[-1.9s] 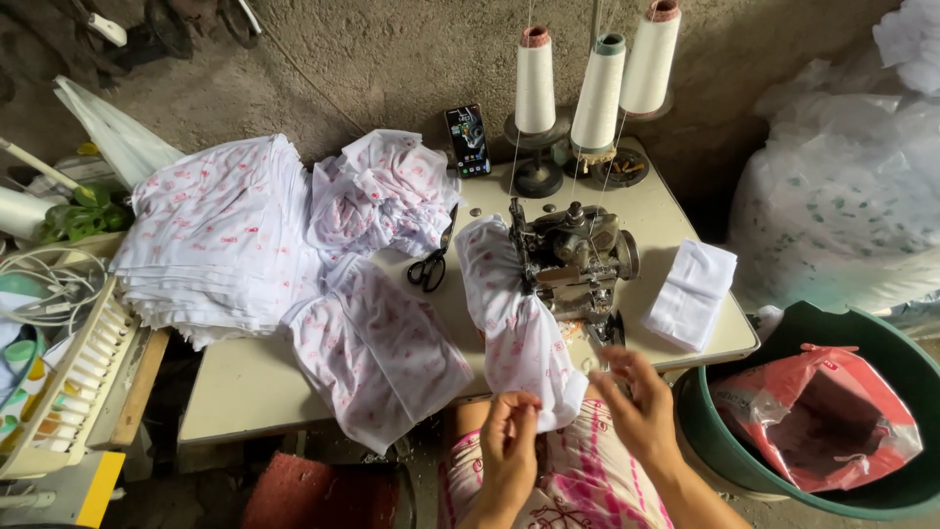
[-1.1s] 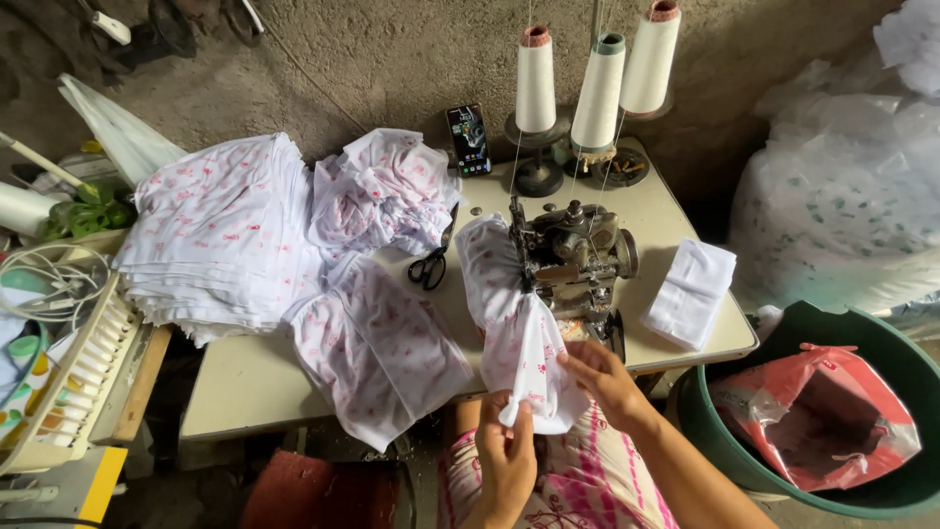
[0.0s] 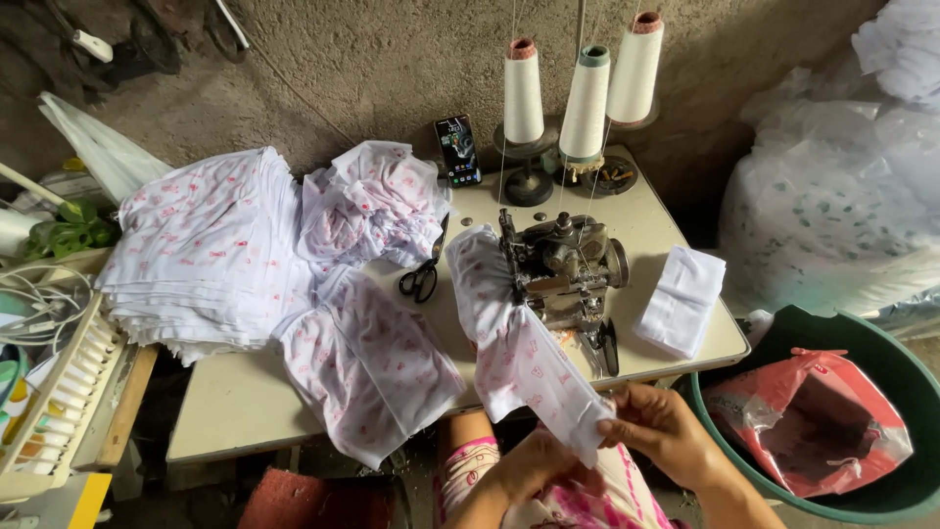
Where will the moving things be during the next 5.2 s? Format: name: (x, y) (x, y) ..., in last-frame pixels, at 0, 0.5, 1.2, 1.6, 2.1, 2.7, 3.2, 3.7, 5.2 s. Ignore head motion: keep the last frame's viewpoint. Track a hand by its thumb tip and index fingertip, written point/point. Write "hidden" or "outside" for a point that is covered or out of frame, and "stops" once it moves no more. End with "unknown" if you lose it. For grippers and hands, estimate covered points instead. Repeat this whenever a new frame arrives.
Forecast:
white baby pants with pink print: (517, 345) (491, 328) (499, 311) (496, 296) (488, 292) (481, 285) (490, 307) (485, 286) (550, 415)
left hand: (580, 433)/(589, 449) (445, 304)/(426, 305) (514, 331)/(508, 314) (531, 324)/(527, 302) (532, 335)/(527, 313) (527, 327)/(524, 310) (483, 265)/(489, 257) (460, 237)/(470, 245) (480, 462)/(487, 449)
right hand: (599, 428)/(591, 422) (585, 429)/(588, 423) (572, 441)/(571, 445) (586, 436)/(589, 442) (533, 408)/(532, 413) (530, 376)/(539, 363) (520, 345)/(514, 328) (514, 326)/(514, 306) (600, 348)/(598, 361)

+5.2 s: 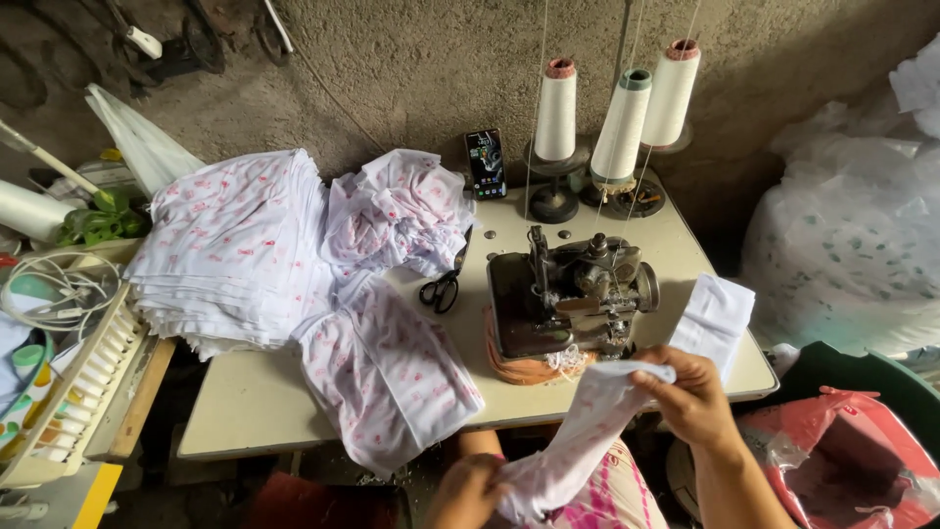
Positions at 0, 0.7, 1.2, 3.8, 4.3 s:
white baby pants with pink print: (580, 438) (608, 475) (497, 517) (409, 369) (378, 370)
left hand: (503, 481)/(510, 467) (460, 512)/(453, 505) (416, 516)/(431, 507) (380, 237)/(387, 253) (361, 184)/(358, 184)
right hand: (640, 375)/(636, 387) (666, 494)/(660, 495) (584, 488)/(573, 500) (525, 393)/(516, 373) (461, 434)/(462, 394)

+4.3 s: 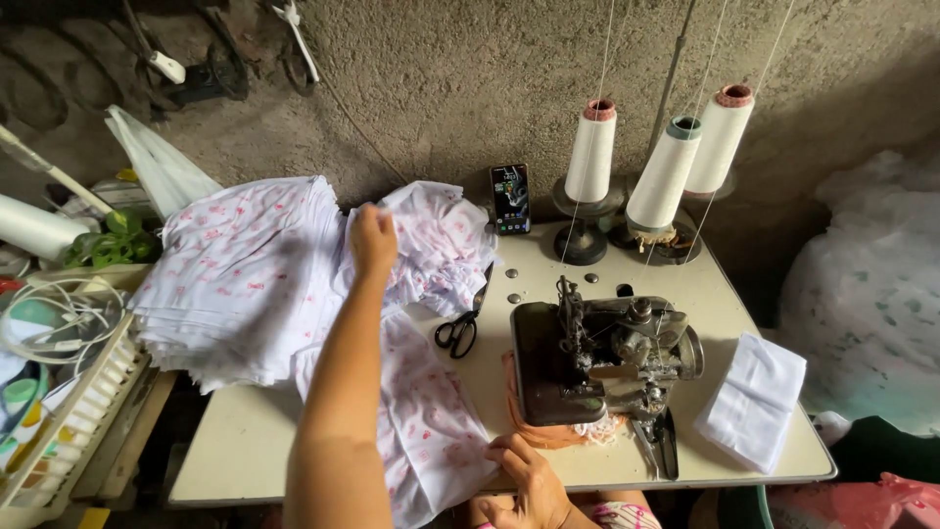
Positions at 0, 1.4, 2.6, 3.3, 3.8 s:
white baby pants with pink print: (385, 242) outside hidden outside outside
white baby pants with pink print: hidden (493, 316) (485, 278) (495, 446) (511, 525)
left hand: (383, 215)/(380, 215) outside (474, 299)/(445, 292) (494, 285)/(493, 309) (403, 408)/(409, 384)
right hand: (480, 502)/(481, 453) outside unknown

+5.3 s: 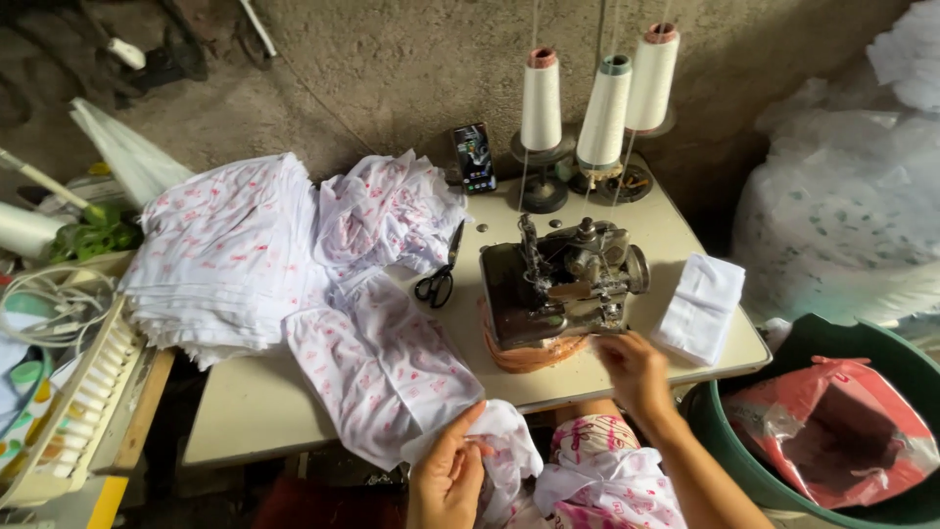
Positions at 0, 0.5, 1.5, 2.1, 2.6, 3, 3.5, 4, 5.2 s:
white baby pants with pink print: (496, 453) (487, 424) (547, 432) (562, 415) (498, 377) (490, 377) (492, 376) (532, 399) (534, 392)
clump of fabric trimmings: (599, 344) (812, 437) hidden hidden hidden hidden hidden hidden hidden
left hand: (474, 444)/(480, 408) (505, 396)/(495, 399) (460, 410)/(472, 383) (555, 347)/(562, 320) (520, 320)/(524, 305) (475, 316)/(475, 305) (484, 312)/(484, 304) (538, 311)/(531, 308) (546, 332)/(545, 312)
right hand: (604, 350)/(598, 342) (798, 434)/(816, 425) (636, 387)/(606, 387) (559, 314)/(554, 313) (535, 401)/(539, 397) (547, 388)/(547, 379) (550, 402)/(551, 396) (555, 455)/(562, 457) (558, 427)/(563, 435)

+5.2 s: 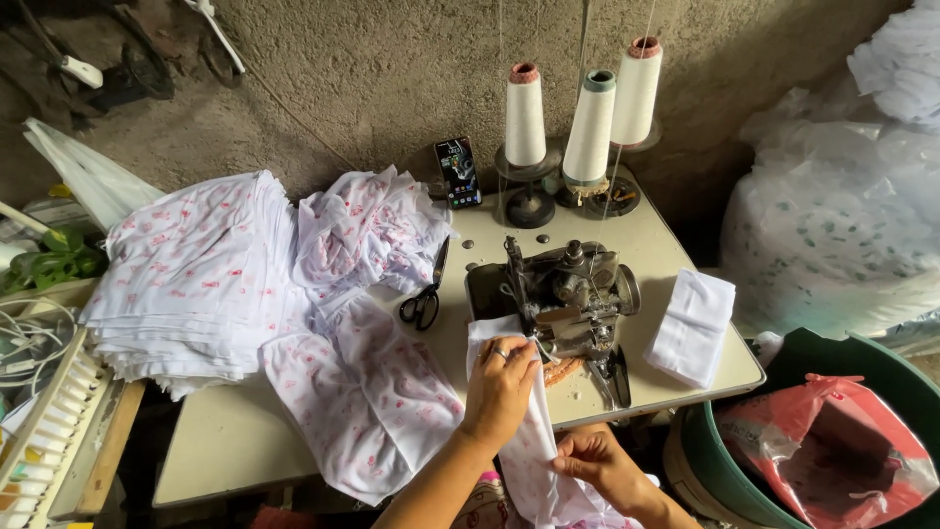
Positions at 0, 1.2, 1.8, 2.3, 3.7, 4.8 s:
white baby pants with pink print: (524, 426) (518, 369) (513, 366) (517, 369) (520, 372) (508, 365)
left hand: (536, 361)/(534, 340) (537, 360)/(500, 306) (524, 432)/(506, 427) (536, 466)/(535, 451) (596, 488)/(595, 482) (490, 376)/(457, 377)
right hand: (551, 461)/(555, 470) (543, 384)/(542, 390) (573, 438)/(575, 440) (574, 451)/(571, 426) (613, 493)/(602, 481) (591, 480)/(596, 482)

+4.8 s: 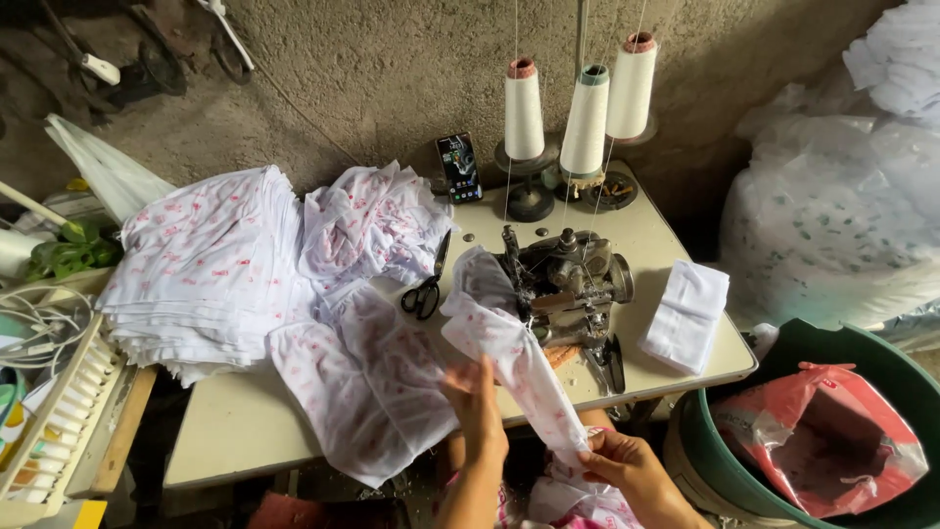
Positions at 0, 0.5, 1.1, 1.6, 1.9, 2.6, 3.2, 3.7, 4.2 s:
white baby pants with pink print: (502, 345) (500, 334) (498, 331) (489, 316) (488, 316) (496, 323) (487, 300) (452, 336) (562, 413)
left hand: (483, 353)/(453, 357) (511, 352)/(508, 341) (538, 346)/(527, 323) (533, 352)/(527, 329) (535, 353)/(528, 331) (490, 268)/(487, 267) (457, 238)/(462, 250) (425, 309)/(418, 307) (566, 455)/(563, 455)
right hand: (580, 456)/(585, 458) (576, 467)/(576, 469) (577, 462)/(580, 449) (532, 431)/(535, 433) (533, 414)/(536, 398) (526, 366)/(526, 353) (523, 344)/(522, 327) (526, 361)/(525, 367) (570, 341)/(565, 346)

